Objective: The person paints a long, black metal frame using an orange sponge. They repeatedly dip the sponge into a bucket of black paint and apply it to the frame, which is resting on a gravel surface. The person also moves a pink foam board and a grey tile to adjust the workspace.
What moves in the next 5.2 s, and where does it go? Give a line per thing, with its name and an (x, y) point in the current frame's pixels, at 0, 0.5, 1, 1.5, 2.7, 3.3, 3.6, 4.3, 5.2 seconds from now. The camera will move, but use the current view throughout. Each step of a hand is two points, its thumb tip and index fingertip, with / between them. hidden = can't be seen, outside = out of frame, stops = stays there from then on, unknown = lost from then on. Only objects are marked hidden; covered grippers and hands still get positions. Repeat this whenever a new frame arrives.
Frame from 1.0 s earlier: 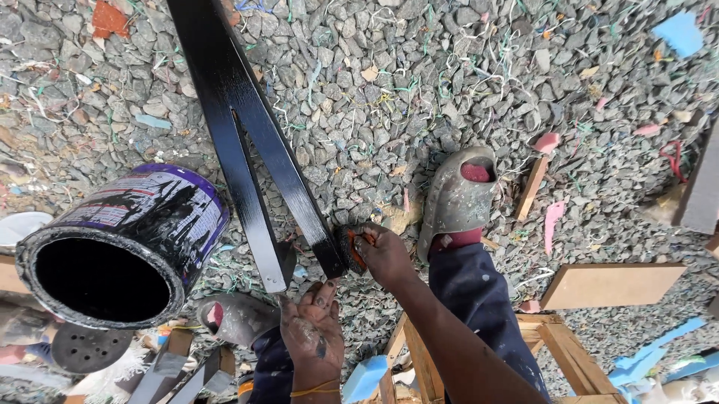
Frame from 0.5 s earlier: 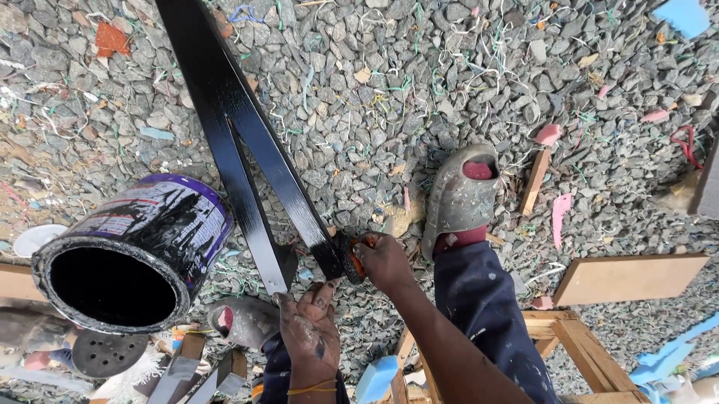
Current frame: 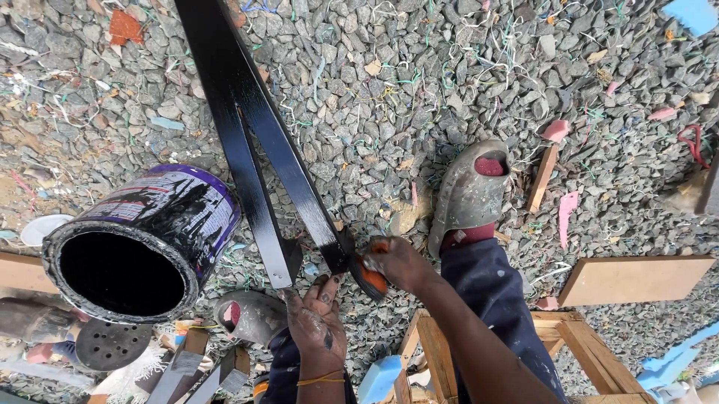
black forked metal frame: (236, 101) (232, 100) (229, 101) (230, 98) (252, 95) (254, 101) (259, 94) (276, 74) (145, 172)
orange paint-stained sponge: (370, 276) (367, 232) (359, 236) (337, 242) (283, 184) (322, 251) (328, 295) (273, 202) (173, 161)
left hand: (290, 293)/(322, 276) (275, 306)/(313, 282) (255, 303)/(273, 288) (257, 299)/(283, 287) (291, 301)/(322, 277) (282, 306)/(314, 281) (277, 309)/(306, 284) (293, 290)/(317, 273) (226, 337)/(241, 307)
right hand: (370, 246)/(363, 256) (367, 215)/(352, 219) (352, 227)/(347, 234) (363, 237)/(352, 224) (289, 194)/(285, 178) (331, 259)/(317, 227) (330, 301)/(334, 290) (279, 194)/(280, 187) (141, 148)/(156, 114)

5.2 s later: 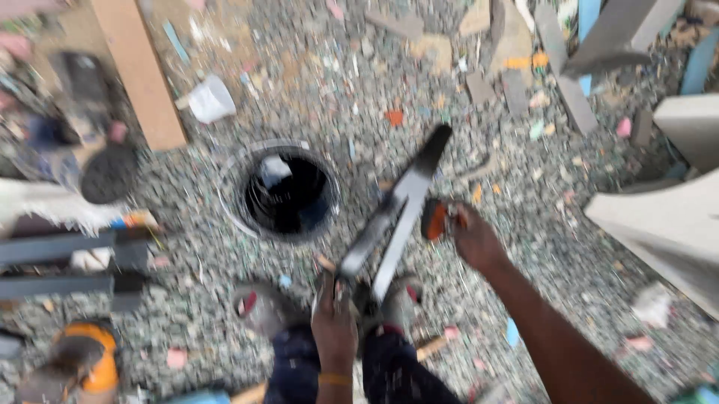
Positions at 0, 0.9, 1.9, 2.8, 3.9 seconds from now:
black forked metal frame: (404, 199) (408, 178) (394, 236) (412, 222) (414, 214)
orange paint-stained sponge: (434, 219) (390, 200) (383, 203) (433, 142) (383, 254)
left hand: (339, 284)/(329, 273) (342, 226)/(337, 235) (318, 293)/(315, 298) (347, 316)/(347, 319) (327, 298)/(334, 298)
right hand: (447, 214)/(443, 202) (393, 197)/(389, 190) (387, 200)/(379, 192) (443, 138)/(434, 128) (389, 263)/(382, 244)

